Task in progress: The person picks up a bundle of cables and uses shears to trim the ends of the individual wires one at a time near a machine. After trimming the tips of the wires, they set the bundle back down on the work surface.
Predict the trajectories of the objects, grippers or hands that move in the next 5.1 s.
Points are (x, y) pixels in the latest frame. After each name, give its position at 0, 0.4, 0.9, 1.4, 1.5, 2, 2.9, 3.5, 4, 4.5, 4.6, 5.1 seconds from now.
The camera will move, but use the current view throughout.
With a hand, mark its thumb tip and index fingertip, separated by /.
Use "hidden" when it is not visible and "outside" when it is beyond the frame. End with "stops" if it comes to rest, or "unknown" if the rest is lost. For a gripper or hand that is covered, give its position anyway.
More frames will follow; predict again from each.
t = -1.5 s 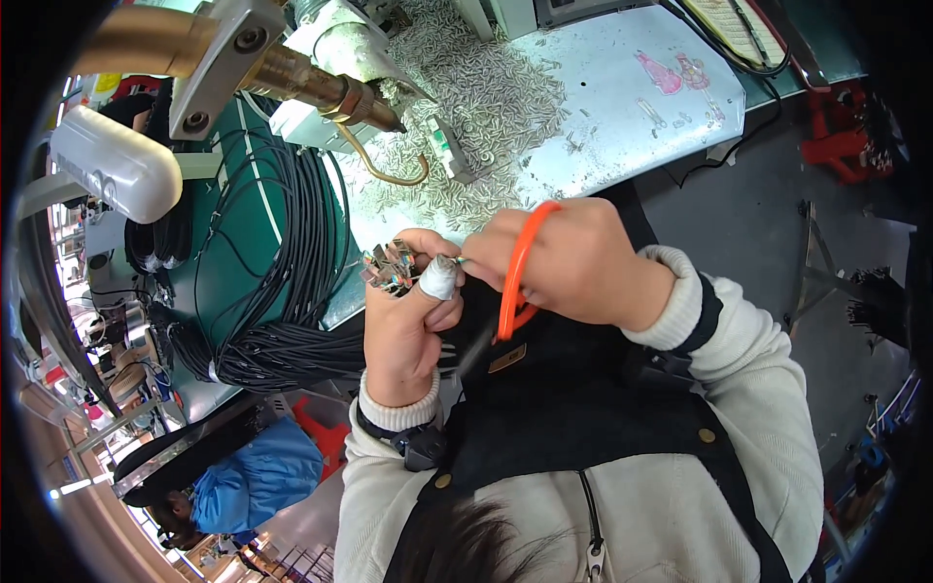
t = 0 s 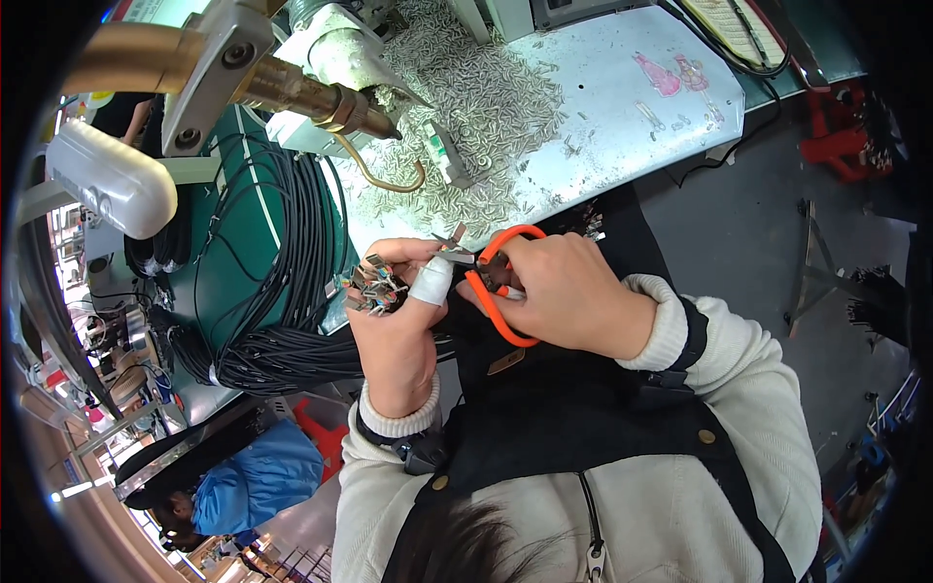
orange-handled shears: (493, 273) (506, 140) (468, 126) (475, 131) (484, 143) (498, 229) (504, 314) (507, 273) (517, 234) (462, 126) (461, 128) (466, 132)
bundle of black cables: (284, 354) (287, 348) (279, 324) (280, 340) (282, 341) (282, 352) (285, 359) (284, 356) (282, 347) (282, 332) (281, 327) (281, 338)
left hand: (434, 258)/(422, 244) (410, 170)/(414, 162) (405, 175)/(402, 175) (412, 186)/(411, 170) (417, 199)/(416, 177) (476, 269)/(470, 244) (455, 273)/(442, 258) (445, 272)/(429, 254) (421, 196)/(422, 183) (405, 169)/(409, 166) (403, 171)/(405, 169) (412, 179)/(410, 167)
right hand: (485, 288)/(509, 267) (464, 171)/(482, 176) (440, 151)/(462, 154) (449, 157)/(462, 159) (459, 164)/(468, 165) (474, 239)/(489, 230) (492, 262)/(479, 250) (488, 282)/(504, 258) (478, 242)/(495, 241) (450, 150)/(462, 148) (451, 149)/(458, 146) (450, 152)/(463, 154)

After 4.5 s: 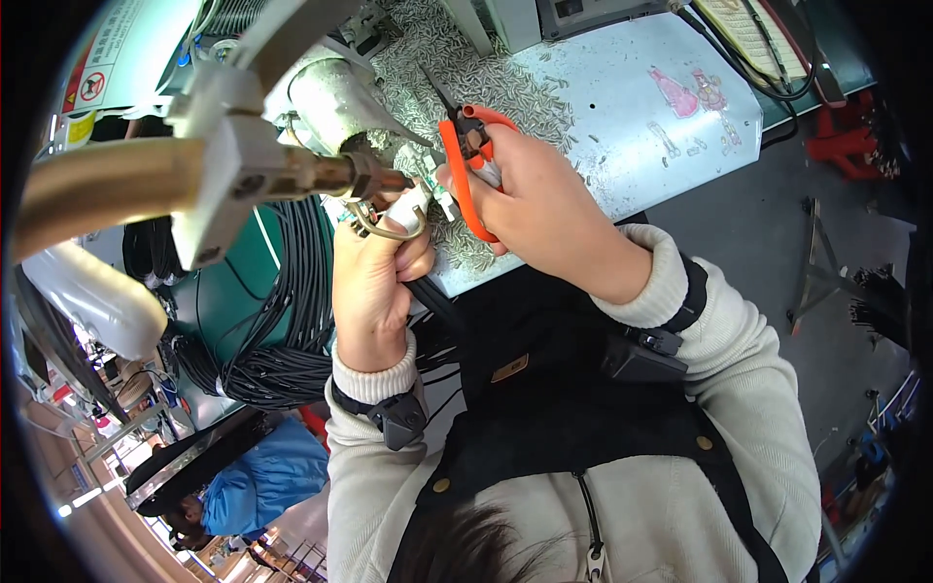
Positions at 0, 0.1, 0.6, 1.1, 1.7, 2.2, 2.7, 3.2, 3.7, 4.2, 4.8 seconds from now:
orange-handled shears: (464, 149) (462, 152) (468, 159) (496, 303) (535, 262) (529, 348) (546, 307) (503, 297) (472, 145) (467, 148) (533, 175)
bundle of black cables: (289, 372) (288, 368) (289, 377) (292, 391) (293, 398) (292, 396) (294, 397) (291, 393) (291, 381) (285, 367) (287, 388)
left hand: (405, 199)/(409, 192) (403, 202)/(405, 197) (412, 209)/(410, 194) (470, 301)/(465, 258) (467, 305)/(457, 295) (463, 310)/(452, 295) (464, 305)/(451, 282) (444, 282)/(438, 263) (405, 198)/(411, 183) (411, 203)/(406, 199) (428, 261)/(433, 224)
right hand: (451, 177)/(464, 172) (452, 177)/(459, 170) (451, 182)/(465, 180) (474, 279)/(475, 260) (493, 281)/(507, 277) (500, 293)/(490, 286) (491, 294)/(495, 276) (499, 308)/(518, 287) (447, 169)/(469, 176) (442, 174)/(461, 174) (486, 207)/(484, 196)

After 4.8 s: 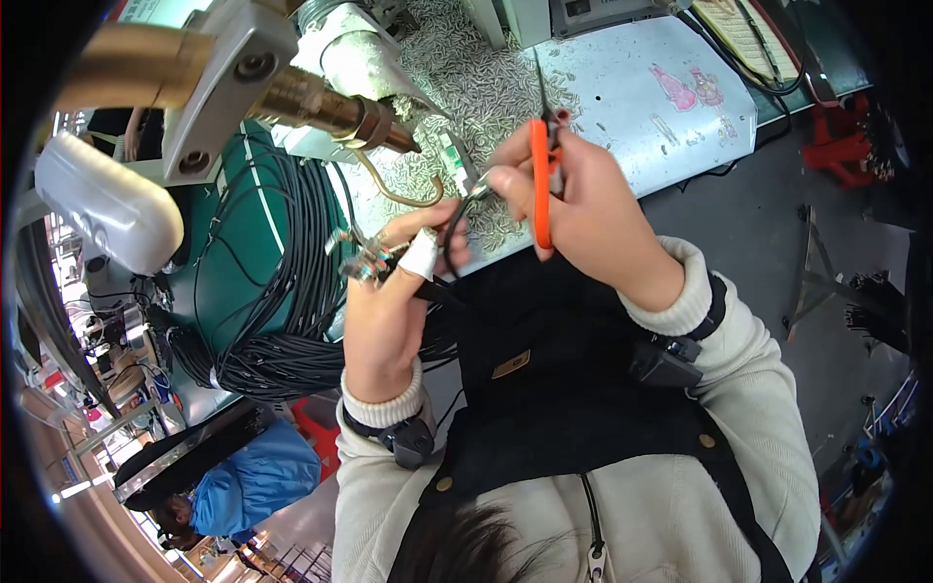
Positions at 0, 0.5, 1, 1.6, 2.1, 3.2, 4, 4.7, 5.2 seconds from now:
orange-handled shears: (542, 157) (541, 229) (506, 225) (521, 327) (529, 258) (516, 138) (471, 130) (536, 158) (532, 250)
bundle of black cables: (287, 364) (290, 376) (293, 377) (292, 376) (293, 373) (294, 366) (286, 342) (285, 365) (292, 375)
left hand: (437, 239)/(443, 204) (486, 301)/(476, 275) (456, 277)/(445, 264) (470, 286)/(452, 272) (458, 287)/(440, 280) (407, 178)/(418, 178) (422, 188)/(414, 180) (387, 224)/(402, 211) (493, 285)/(492, 262)
right hand: (497, 185)/(495, 177) (501, 248)/(512, 255) (472, 267)/(491, 286) (498, 275)/(490, 266) (487, 270)/(490, 260) (483, 161)/(500, 175) (448, 155)/(467, 165) (493, 180)/(504, 182) (503, 257)/(522, 235)

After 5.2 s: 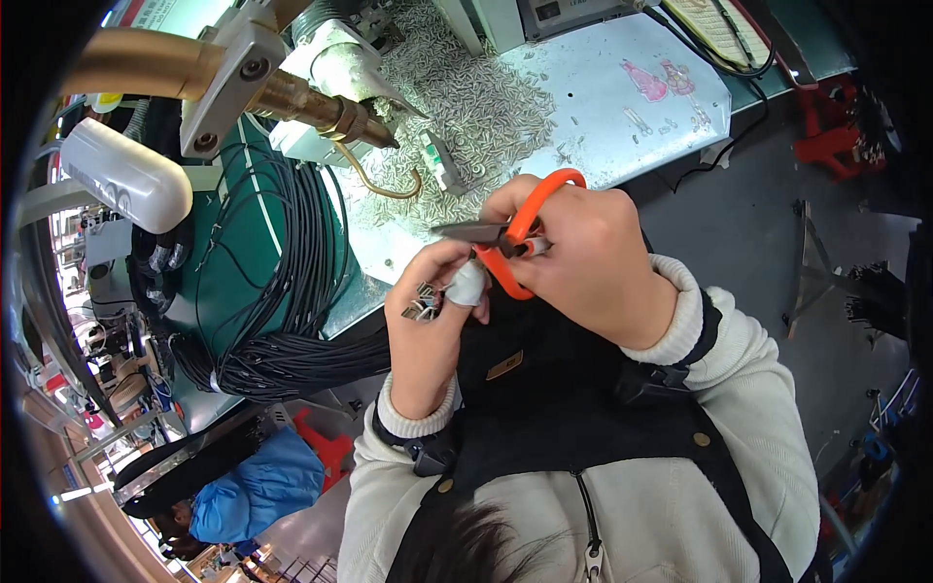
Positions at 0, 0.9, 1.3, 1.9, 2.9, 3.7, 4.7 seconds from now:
orange-handled shears: (507, 236) (494, 291) (501, 296) (500, 273) (455, 130) (487, 151) (487, 219)
bundle of black cables: (284, 361) (285, 360) (285, 362) (283, 360) (279, 335) (280, 344) (285, 358)
left hand: (475, 274)/(474, 253) (460, 267)/(449, 254) (459, 266)/(445, 246) (443, 271)/(435, 253) (400, 179)/(401, 179) (409, 219)/(420, 199) (458, 283)/(452, 262)
right hand: (481, 244)/(497, 222) (484, 259)/(482, 246) (489, 258)/(481, 242) (488, 297)/(514, 259) (436, 157)/(456, 157) (456, 174)/(465, 171) (464, 249)/(489, 270)

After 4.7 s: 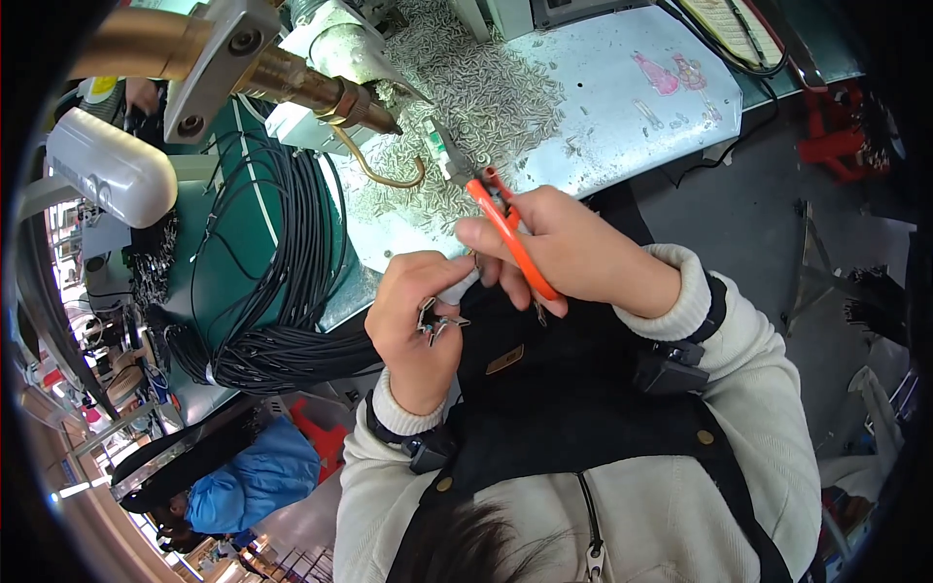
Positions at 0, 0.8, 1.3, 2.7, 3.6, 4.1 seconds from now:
orange-handled shears: (493, 211) (496, 221) (520, 309) (504, 143) (464, 118) (499, 196)
bundle of black cables: (281, 354) (283, 352) (281, 354) (284, 346) (275, 326) (279, 346)
left hand: (461, 277)/(456, 256) (455, 271)/(437, 264) (453, 280)/(445, 268) (412, 171)/(412, 160) (409, 173)/(404, 162) (432, 234)/(443, 211)
right hand: (469, 242)/(494, 264) (469, 259)/(485, 292) (499, 269)/(487, 254) (466, 171)/(479, 175) (437, 144)/(458, 150) (462, 192)/(475, 177)

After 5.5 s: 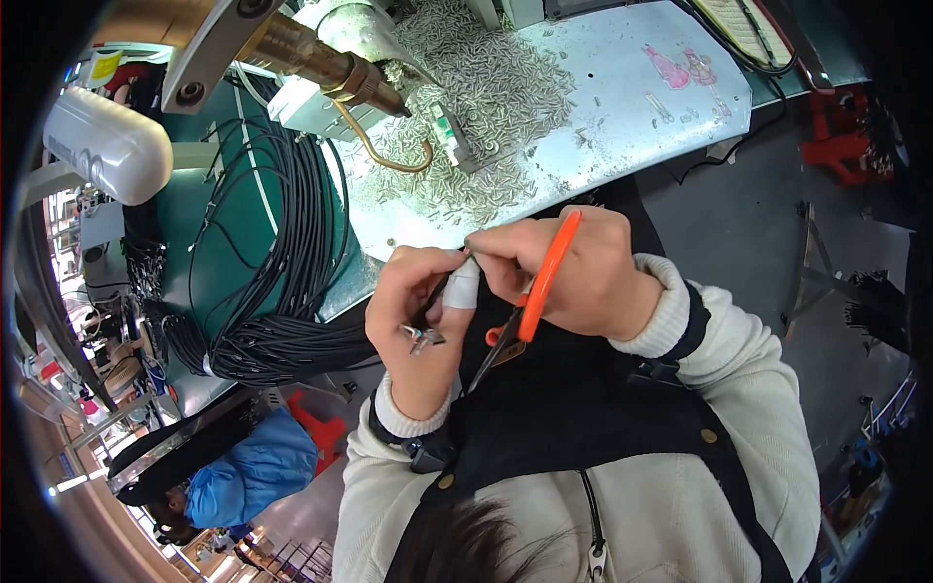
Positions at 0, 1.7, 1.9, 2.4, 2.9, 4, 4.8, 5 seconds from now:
orange-handled shears: (529, 309) (479, 104) (478, 104) (526, 280) (509, 186) (511, 296) (508, 266) (501, 261)
bundle of black cables: (281, 344) (276, 309) (277, 319) (279, 335) stops
left hand: (466, 267)/(449, 248) (417, 160)/(406, 158) (416, 160)/(408, 151) (477, 236)/(468, 210) (470, 250)/(446, 231) (475, 261)/(456, 239) (455, 260)/(441, 238) (454, 249)/(439, 228)
right hand: (499, 255)/(482, 242) (449, 129)/(461, 139) (450, 129)/(462, 139) (461, 226)/(480, 215) (476, 231)/(502, 263) (513, 255)/(492, 234) (504, 290)/(528, 259) (498, 283)/(523, 267)

